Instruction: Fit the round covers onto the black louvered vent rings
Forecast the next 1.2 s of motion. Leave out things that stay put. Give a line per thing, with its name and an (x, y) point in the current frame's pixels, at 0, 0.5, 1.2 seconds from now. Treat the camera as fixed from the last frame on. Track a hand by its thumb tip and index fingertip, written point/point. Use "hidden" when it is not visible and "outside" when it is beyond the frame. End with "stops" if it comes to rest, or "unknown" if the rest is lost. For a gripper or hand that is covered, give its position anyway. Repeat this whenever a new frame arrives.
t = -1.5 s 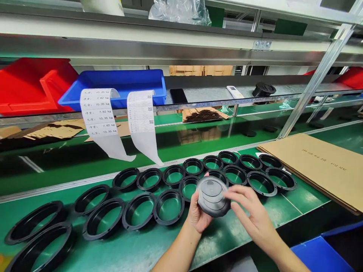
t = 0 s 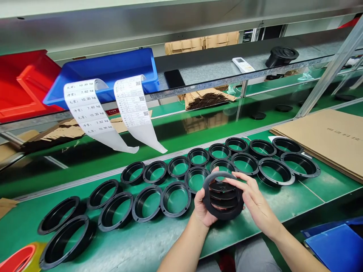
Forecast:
round black louvered vent cover: (223, 196) (234, 201) (241, 186)
black flanged plastic ring: (222, 168) (222, 168) (226, 183)
left hand: (203, 188)/(216, 169) (214, 185)/(238, 189) (224, 193)/(227, 194)
right hand: (244, 193)/(229, 182) (231, 231)/(231, 187) (239, 198)/(238, 171)

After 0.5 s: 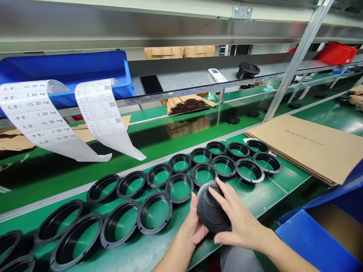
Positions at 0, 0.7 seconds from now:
round black louvered vent cover: (214, 207) (221, 191)
black flanged plastic ring: (204, 175) (207, 189)
left hand: (194, 194)/(217, 194) (205, 200)/(208, 200)
right hand: (213, 239)/(211, 193) (220, 203)/(218, 176)

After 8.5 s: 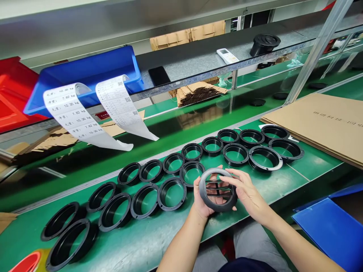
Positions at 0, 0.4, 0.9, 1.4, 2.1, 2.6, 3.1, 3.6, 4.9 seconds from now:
round black louvered vent cover: (218, 190) (218, 190) (219, 190) (218, 186) (220, 186) (217, 184) (230, 171) (231, 176) (232, 177)
left hand: (201, 177)/(220, 167) (201, 177)/(220, 168) (201, 180)/(219, 167) (199, 177)/(215, 164) (203, 186)/(213, 166) (200, 183)/(211, 164) (212, 172)/(214, 164) (215, 178)/(214, 164) (218, 177)/(217, 165)
right hand: (237, 188)/(222, 180) (236, 188)/(222, 180) (238, 187)/(225, 176) (240, 183)/(228, 171) (238, 185)/(228, 173) (235, 194)/(230, 178) (245, 175)/(245, 182) (247, 170)/(244, 178) (247, 172)/(244, 180)

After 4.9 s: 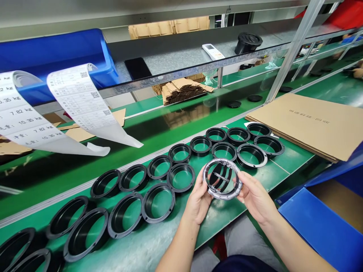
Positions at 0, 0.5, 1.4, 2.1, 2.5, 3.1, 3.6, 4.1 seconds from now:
left hand: (208, 181)/(206, 167) (207, 181)/(205, 167) (214, 188)/(208, 170) (215, 190)/(210, 174) (212, 183)/(210, 169) (213, 182)/(211, 171) (213, 181)/(214, 175) (214, 181)/(215, 177)

